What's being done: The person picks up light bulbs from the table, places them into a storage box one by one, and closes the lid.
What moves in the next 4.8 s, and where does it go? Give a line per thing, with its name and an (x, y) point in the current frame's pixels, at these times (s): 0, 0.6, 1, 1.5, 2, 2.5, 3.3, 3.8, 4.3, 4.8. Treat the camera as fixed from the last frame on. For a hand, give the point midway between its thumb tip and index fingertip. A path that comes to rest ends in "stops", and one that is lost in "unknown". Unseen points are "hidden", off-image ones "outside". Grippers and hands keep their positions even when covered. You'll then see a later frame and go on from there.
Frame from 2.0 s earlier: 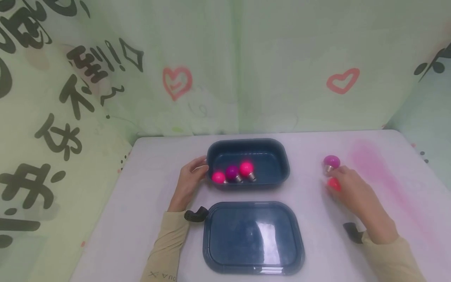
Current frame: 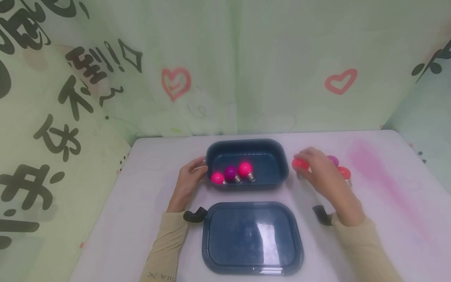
coral pink light bulb: (301, 164) (287, 161) (279, 159) (270, 160) (265, 161) (262, 162) (262, 163) (260, 166) stops
right hand: (299, 165) (287, 161) (279, 159) (271, 159) (267, 161) (266, 163) (266, 162) (271, 158) (284, 155) (302, 158)

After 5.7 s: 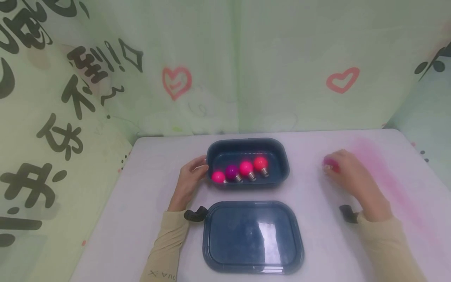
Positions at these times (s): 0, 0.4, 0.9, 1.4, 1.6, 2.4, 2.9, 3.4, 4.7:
red light bulb: (343, 173) (343, 173) (342, 171) (343, 172) (343, 172) (333, 163) (318, 158) (300, 153) (272, 153)
right hand: (328, 166) (337, 171) (341, 172) (344, 173) (343, 173) (332, 164) (318, 159) (302, 155) (276, 154)

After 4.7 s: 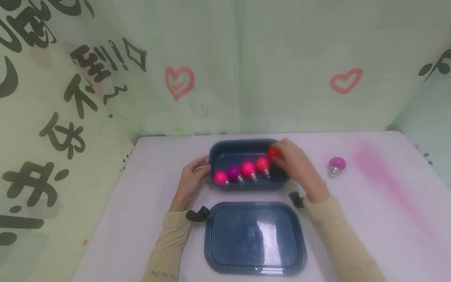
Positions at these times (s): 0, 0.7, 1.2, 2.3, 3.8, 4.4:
right hand: (278, 154) (275, 154) (273, 155) (277, 153) (326, 155) (334, 159)

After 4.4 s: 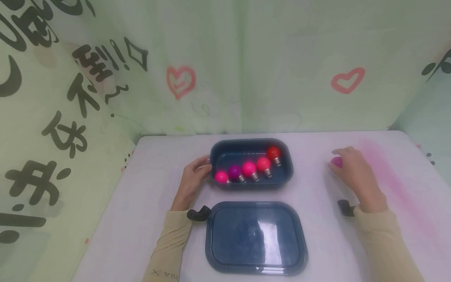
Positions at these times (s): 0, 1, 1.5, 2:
purple light bulb: (338, 162) (336, 161) (331, 158) (319, 152)
right hand: (335, 158) (336, 162) (330, 160) (318, 153)

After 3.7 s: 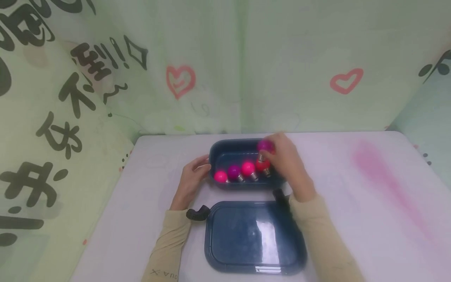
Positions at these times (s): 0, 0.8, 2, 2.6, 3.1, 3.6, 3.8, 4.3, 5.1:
purple light bulb: (265, 148) (245, 153) (239, 157) (240, 158) stops
left hand: (216, 161) (216, 162) (216, 162) (215, 163) (216, 163) (216, 162) (215, 162) (210, 164) (208, 176)
right hand: (267, 149) (249, 153) (244, 155) (245, 155) (246, 155) (251, 156) (254, 157) (269, 161) (292, 175)

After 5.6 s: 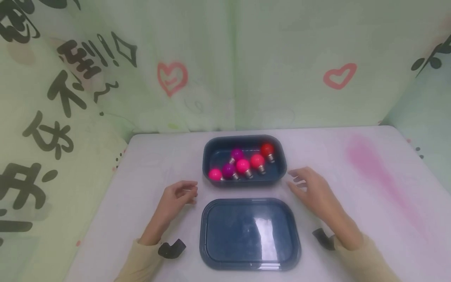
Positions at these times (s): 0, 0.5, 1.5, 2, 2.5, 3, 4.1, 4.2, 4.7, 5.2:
dark blue box lid: (249, 234) (249, 234) (250, 234) (249, 233) (250, 231) (250, 230) (252, 220) (252, 219) (255, 215) (255, 208)
left hand: (204, 186) (205, 200) (209, 210) (208, 213) (209, 212) (210, 209) (208, 203) (208, 202) (210, 202) (209, 198)
right hand: (294, 177) (296, 190) (293, 207) (294, 209) (295, 207) (296, 206) (298, 201) (299, 200) (303, 197) (304, 194)

